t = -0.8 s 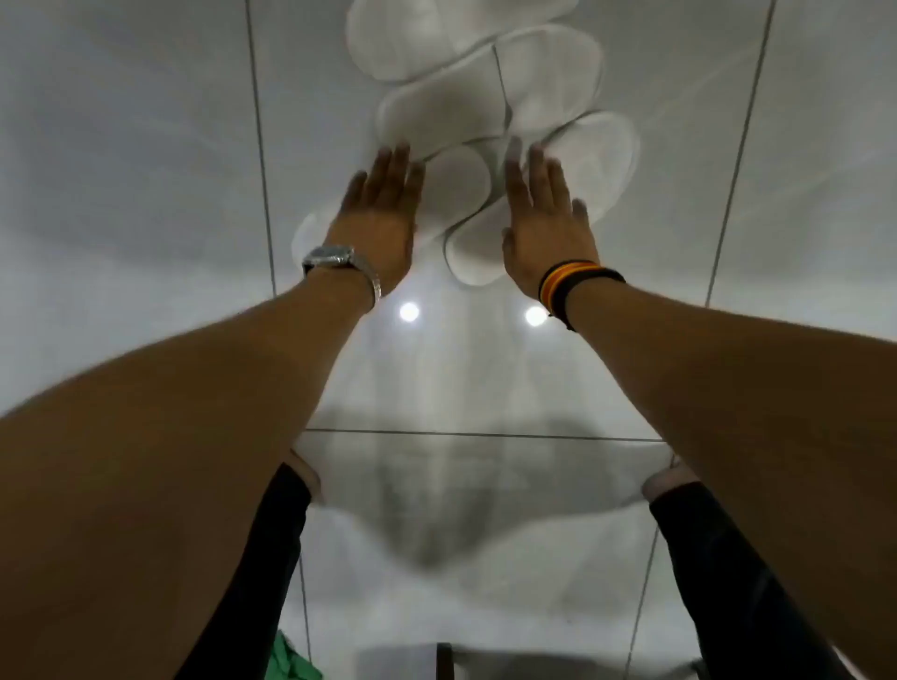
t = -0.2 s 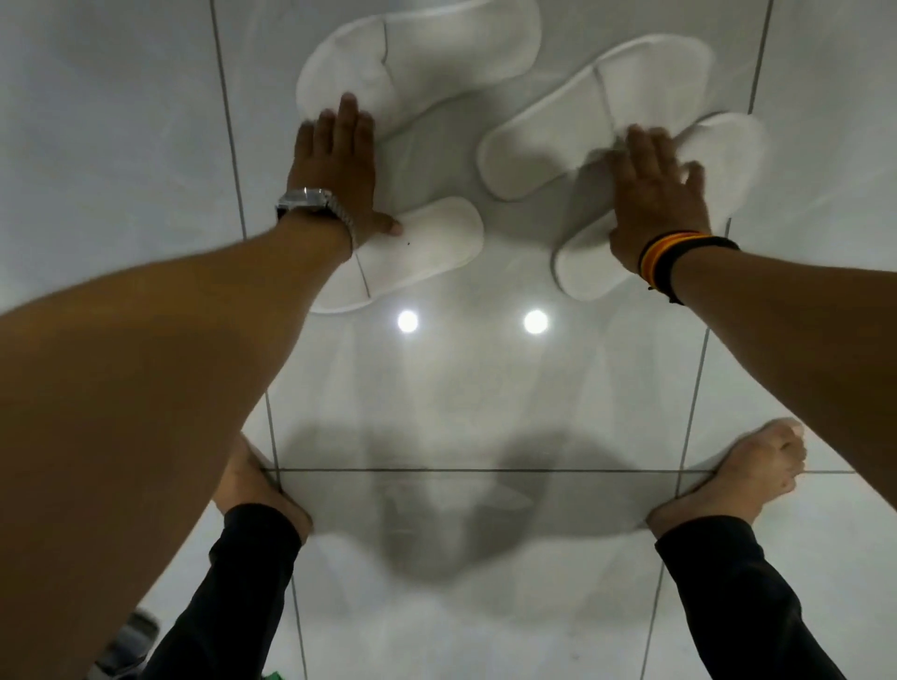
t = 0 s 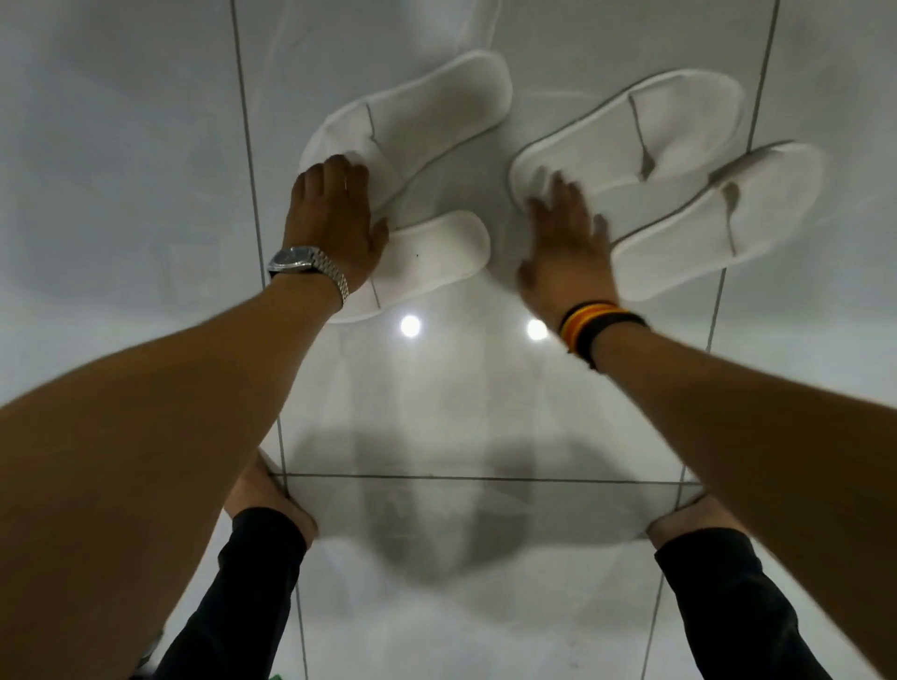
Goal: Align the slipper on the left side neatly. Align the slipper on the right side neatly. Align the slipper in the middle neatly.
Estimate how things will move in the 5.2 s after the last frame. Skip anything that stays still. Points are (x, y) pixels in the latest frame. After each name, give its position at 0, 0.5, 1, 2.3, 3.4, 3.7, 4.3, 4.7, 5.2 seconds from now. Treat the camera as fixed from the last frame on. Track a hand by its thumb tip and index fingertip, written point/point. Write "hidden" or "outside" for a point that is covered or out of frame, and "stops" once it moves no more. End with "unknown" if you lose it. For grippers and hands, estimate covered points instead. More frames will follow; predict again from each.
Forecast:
white slipper with creased strap: (404, 129) (332, 122) (300, 141) (290, 144) (290, 144) (290, 144) (290, 144) (190, 124) (82, 127)
white slipper with dark speck: (392, 266) (420, 206) (406, 158) (370, 135) (370, 135) (370, 135) (370, 135) (294, 121) (200, 121)
white slipper: (626, 139) (630, 140) (630, 140) (630, 140) (700, 178) (725, 127) (713, 161) stops
white slipper: (715, 223) (715, 223) (715, 223) (716, 224) (563, 232) (608, 116) (634, 133) stops
left hand: (380, 225)/(355, 166) (333, 247)/(339, 185) (333, 249)/(325, 193) (658, 297)/(666, 250) (596, 319)/(585, 263) (671, 200)/(649, 145) (409, 222)/(376, 166) (231, 222)/(204, 171) (143, 213)/(118, 166)
right hand: (534, 263)/(543, 192) (405, 259)/(417, 200) (389, 257)/(407, 208) (742, 227)/(744, 158) (685, 277)/(691, 232) (686, 233)/(697, 182) (501, 240)/(501, 180) (259, 252)/(249, 198) (171, 258)/(164, 198)

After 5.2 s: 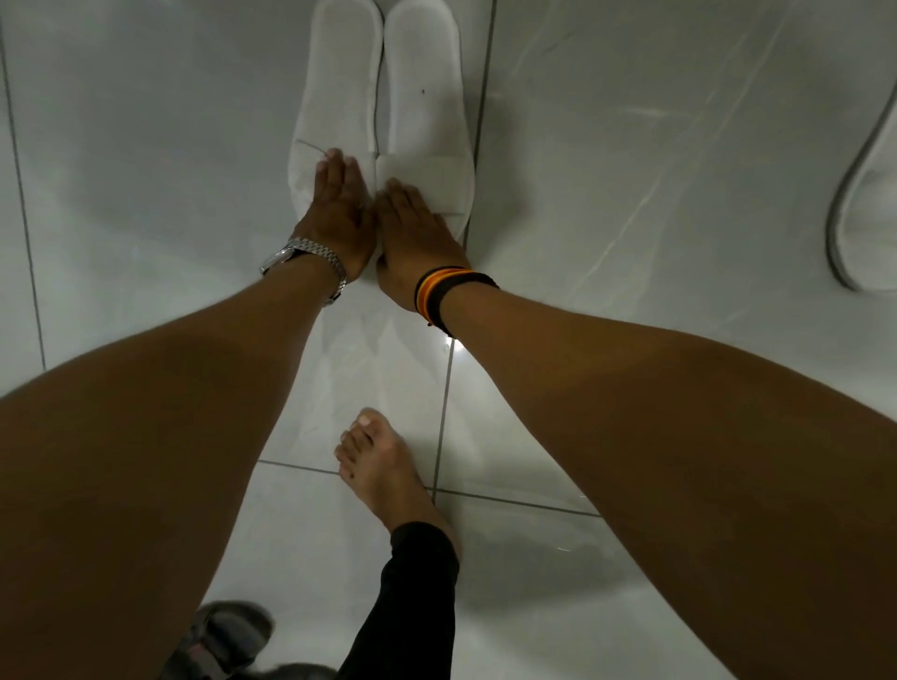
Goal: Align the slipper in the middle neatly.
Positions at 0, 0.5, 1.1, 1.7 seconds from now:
white slipper with dark speck: (425, 119) (431, 155) (431, 155) hidden
white slipper: (868, 210) (868, 210) outside outside
left hand: (363, 206)/(343, 157) (457, 239)/(444, 170) outside outside
right hand: (387, 254)/(385, 193) (555, 251)/(561, 183) outside outside

